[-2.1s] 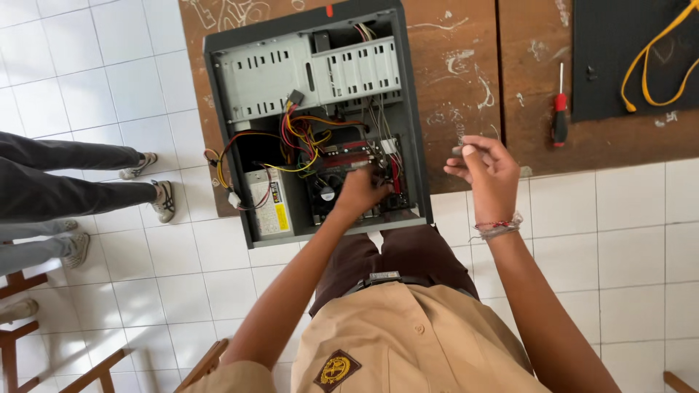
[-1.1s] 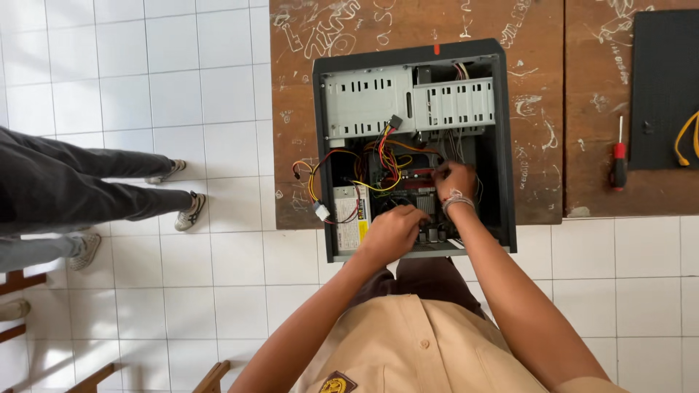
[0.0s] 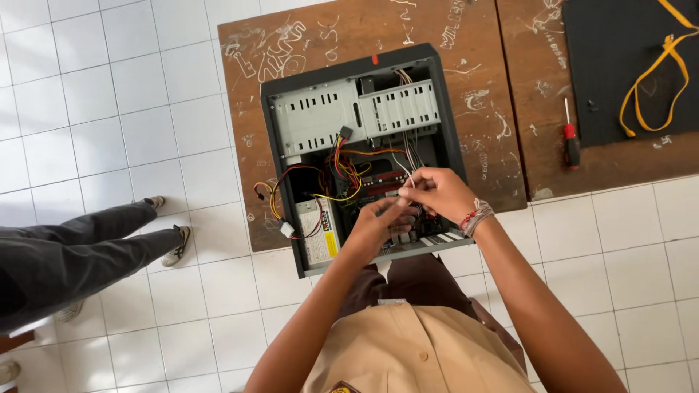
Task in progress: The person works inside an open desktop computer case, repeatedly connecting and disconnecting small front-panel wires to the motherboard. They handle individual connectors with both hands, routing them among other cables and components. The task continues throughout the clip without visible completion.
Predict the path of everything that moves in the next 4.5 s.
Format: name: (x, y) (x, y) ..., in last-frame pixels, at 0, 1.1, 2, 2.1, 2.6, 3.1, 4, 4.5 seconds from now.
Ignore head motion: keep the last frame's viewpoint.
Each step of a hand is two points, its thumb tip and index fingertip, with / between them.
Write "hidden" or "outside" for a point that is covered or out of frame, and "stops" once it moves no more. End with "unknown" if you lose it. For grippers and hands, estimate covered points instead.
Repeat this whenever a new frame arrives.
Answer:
left hand: (402, 202)/(411, 203) (389, 186)/(393, 181) (408, 160)/(412, 159) (403, 160)/(408, 161) (409, 165)/(400, 163) (404, 165)/(383, 157) (396, 153)/(389, 155) (396, 156)/(391, 158)
right hand: (404, 194)/(405, 188) (410, 172)/(416, 169) (428, 174)/(424, 169) (417, 171)/(425, 167) (424, 170)/(418, 164) (486, 195)/(484, 184) (440, 180)/(436, 168) (429, 177)/(428, 156)

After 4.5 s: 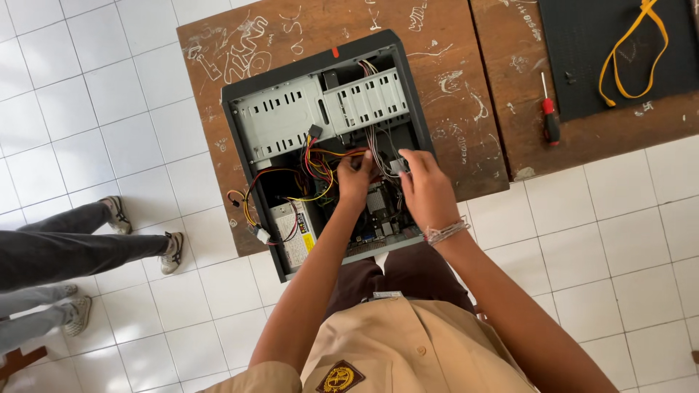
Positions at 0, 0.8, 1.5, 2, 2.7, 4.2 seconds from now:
thin grey and white front-panel wires: (381, 162) (377, 159) (392, 156) (384, 166) (380, 164) (400, 150)
left hand: (374, 150)/(369, 152) (364, 146)/(359, 153) (406, 196)/(412, 189) (392, 181)/(399, 174) (392, 174)/(391, 165) (403, 174)/(407, 165)
right hand: (403, 173)/(399, 151) (402, 162)/(406, 148) (403, 154)/(396, 155) (411, 195)/(412, 181) (401, 191)/(401, 185) (411, 174)/(413, 168)

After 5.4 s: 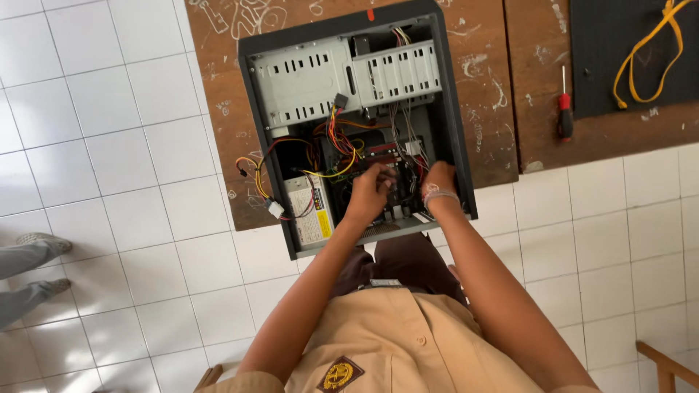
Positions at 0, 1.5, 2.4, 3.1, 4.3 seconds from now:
left hand: (386, 180)/(393, 173) (411, 177)/(413, 171) (404, 180)/(407, 170) (394, 186)/(401, 179) (397, 188)/(404, 181)
right hand: (427, 201)/(437, 204) (418, 178)/(418, 177) (443, 181)/(442, 186) (417, 205)/(427, 207) (417, 198)/(428, 198)

